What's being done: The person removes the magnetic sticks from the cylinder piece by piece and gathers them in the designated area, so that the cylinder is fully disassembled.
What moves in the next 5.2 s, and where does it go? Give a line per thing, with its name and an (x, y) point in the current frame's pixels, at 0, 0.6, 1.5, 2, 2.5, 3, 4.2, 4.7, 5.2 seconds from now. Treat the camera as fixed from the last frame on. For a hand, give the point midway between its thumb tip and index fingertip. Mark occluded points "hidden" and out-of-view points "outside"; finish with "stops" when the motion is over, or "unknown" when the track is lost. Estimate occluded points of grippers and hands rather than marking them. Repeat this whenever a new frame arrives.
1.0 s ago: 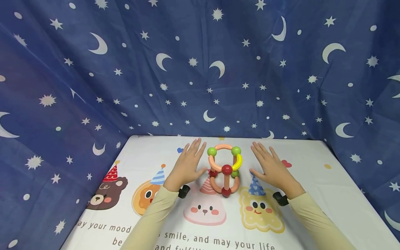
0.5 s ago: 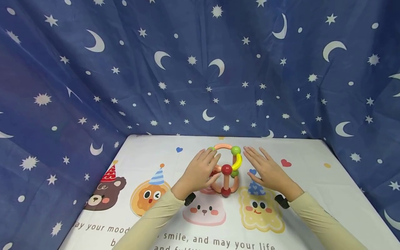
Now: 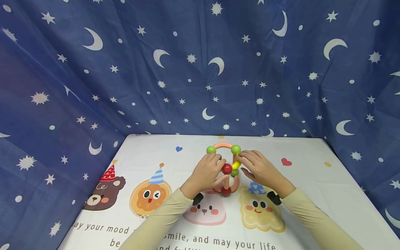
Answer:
yellow curved magnetic stick: (238, 163) (238, 164) (236, 165) (236, 167) (237, 169) (242, 169) (269, 163) (271, 155) (260, 157)
right hand: (238, 163) (236, 163) (235, 165) (236, 166) (237, 169) (240, 171) (273, 165) (276, 156) (265, 155)

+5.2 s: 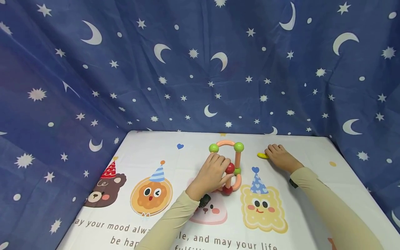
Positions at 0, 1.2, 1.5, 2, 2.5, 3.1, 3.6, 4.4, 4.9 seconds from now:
yellow curved magnetic stick: (264, 156) (261, 148) stops
left hand: (231, 169) (230, 168) (230, 168) (231, 168) (230, 167) (219, 164) stops
right hand: (268, 154) (270, 148) (269, 147) (273, 151) (265, 159) (235, 169) (229, 169) stops

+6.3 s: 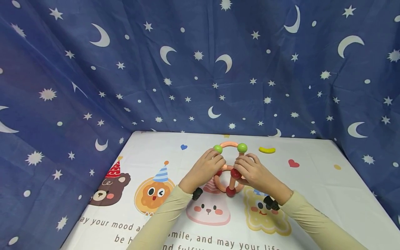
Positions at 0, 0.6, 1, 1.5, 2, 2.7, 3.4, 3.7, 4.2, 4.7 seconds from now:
red magnetic ball: (236, 173) (243, 167) (253, 162) (264, 147) (260, 136) (248, 138) (236, 140) (232, 140) stops
right hand: (236, 173) (243, 168) (251, 162) (263, 147) (260, 138) (247, 140) (235, 141) (230, 142) (237, 140) (235, 140)

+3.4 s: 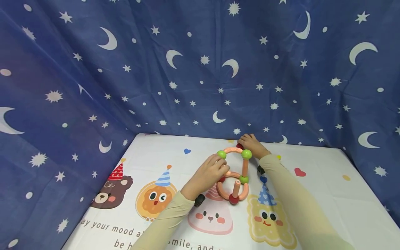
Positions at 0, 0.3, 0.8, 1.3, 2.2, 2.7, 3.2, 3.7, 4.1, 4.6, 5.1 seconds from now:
left hand: (224, 168) (223, 168) (223, 168) (224, 168) (223, 167) (225, 168) (224, 168) (221, 160) (223, 160) (225, 155) (224, 156)
right hand: (239, 146) (235, 147) (242, 146) (240, 145) (258, 142) (242, 160) (229, 173) stops

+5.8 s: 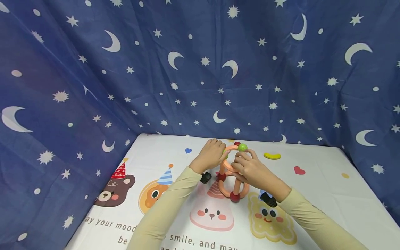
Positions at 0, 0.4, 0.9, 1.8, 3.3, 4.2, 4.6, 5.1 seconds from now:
peach curved magnetic stick: (228, 166) (229, 165) (231, 164) (233, 165) (275, 162) (272, 164) stops
right hand: (233, 172) (235, 168) (237, 167) (238, 166) (277, 163) stops

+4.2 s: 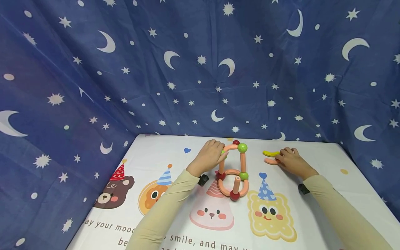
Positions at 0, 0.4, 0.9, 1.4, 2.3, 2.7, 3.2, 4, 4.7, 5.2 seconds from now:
green magnetic ball: (242, 148) (242, 148) (242, 148) (242, 148) (242, 148) (244, 150) (245, 151) (245, 152) (252, 148) (246, 142)
right hand: (277, 161) (275, 161) (275, 161) (276, 161) (239, 150) (241, 152) (242, 153) (242, 155) (248, 150) (243, 145)

